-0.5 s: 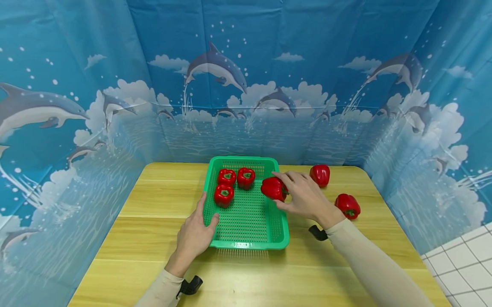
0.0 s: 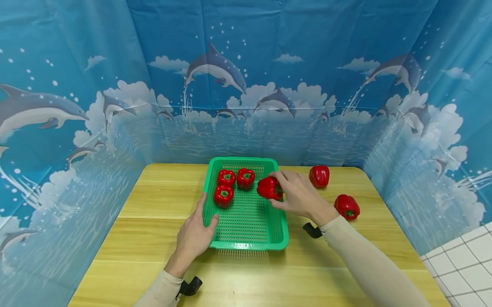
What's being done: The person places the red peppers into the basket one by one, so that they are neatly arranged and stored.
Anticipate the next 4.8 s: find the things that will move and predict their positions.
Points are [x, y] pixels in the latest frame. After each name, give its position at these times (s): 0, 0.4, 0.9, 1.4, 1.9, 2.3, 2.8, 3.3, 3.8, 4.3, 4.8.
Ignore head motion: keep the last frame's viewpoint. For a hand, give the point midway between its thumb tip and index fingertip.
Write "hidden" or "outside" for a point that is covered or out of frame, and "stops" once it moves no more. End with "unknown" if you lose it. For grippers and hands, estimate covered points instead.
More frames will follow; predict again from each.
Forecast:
red bell pepper: [270, 188] [264, 188] [258, 186] [253, 188] [249, 189] [246, 191] [244, 195] stops
right hand: [277, 188] [269, 187] [261, 186] [257, 187] [253, 188] [250, 191] [250, 194] [253, 192] [259, 186] [277, 182] [308, 187]

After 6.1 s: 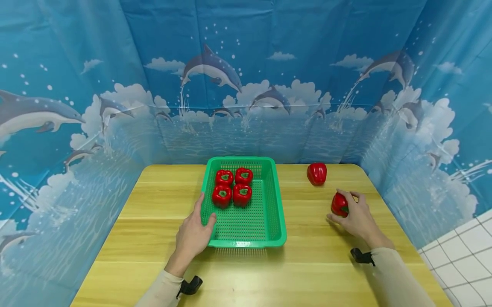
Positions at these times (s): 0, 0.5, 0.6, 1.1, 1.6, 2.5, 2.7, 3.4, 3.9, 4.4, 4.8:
red bell pepper: [342, 205] [339, 205] [338, 204] [333, 202] [327, 201] [318, 198] [316, 198] [309, 195] [302, 194] [290, 194] [281, 193]
right hand: [340, 203] [340, 204] [339, 203] [335, 201] [329, 199] [321, 197] [319, 197] [314, 194] [308, 193] [296, 195] [287, 194]

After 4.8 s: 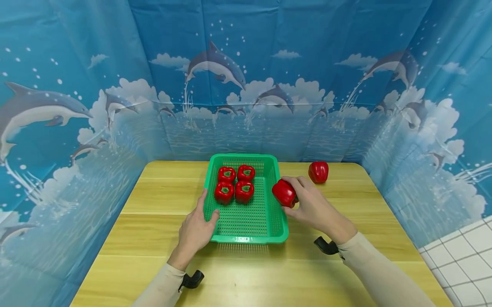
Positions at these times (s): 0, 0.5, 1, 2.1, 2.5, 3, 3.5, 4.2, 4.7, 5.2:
red bell pepper: [284, 193] [269, 192] [257, 193] [233, 206] [229, 209] [223, 211] stops
right hand: [290, 193] [275, 191] [262, 194] [240, 207] [235, 208] [229, 210] [232, 209] [247, 196] [265, 183] [283, 174]

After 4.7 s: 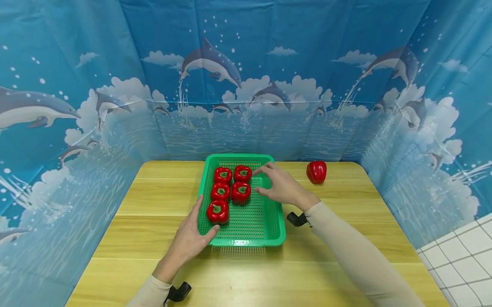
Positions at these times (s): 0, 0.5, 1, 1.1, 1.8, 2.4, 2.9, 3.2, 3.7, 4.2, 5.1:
right hand: [261, 183] [279, 174] [300, 168] [303, 167] [318, 166] [319, 164] [320, 167] [321, 166] [321, 165] [321, 166] [314, 169]

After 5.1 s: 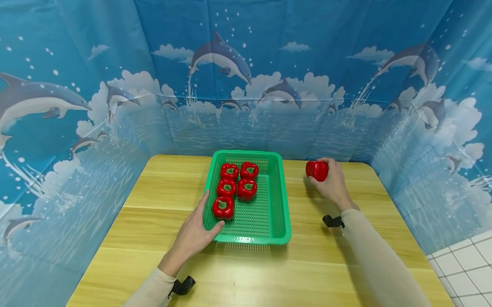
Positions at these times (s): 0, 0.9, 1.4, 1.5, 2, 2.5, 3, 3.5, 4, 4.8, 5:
red bell pepper: [317, 171] [307, 176] [303, 177] [302, 177] [298, 177] [294, 177] [287, 179] [280, 183] [271, 186] [257, 190] [254, 192]
right hand: [322, 169] [313, 173] [307, 173] [307, 173] [303, 174] [299, 175] [294, 177] [286, 181] [278, 185] [264, 189] [261, 192]

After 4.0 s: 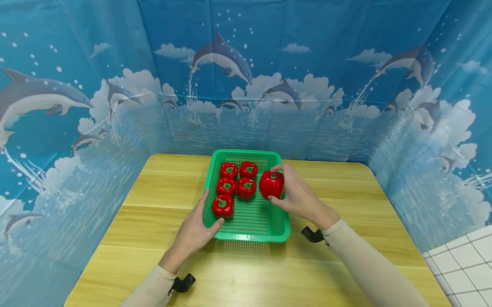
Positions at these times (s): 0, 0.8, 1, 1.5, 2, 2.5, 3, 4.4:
red bell pepper: [271, 185] [258, 189] [254, 190] [250, 197] [247, 201] [244, 203] stops
right hand: [277, 183] [264, 188] [261, 190] [256, 200] [255, 203] [256, 206] [256, 207] [266, 202]

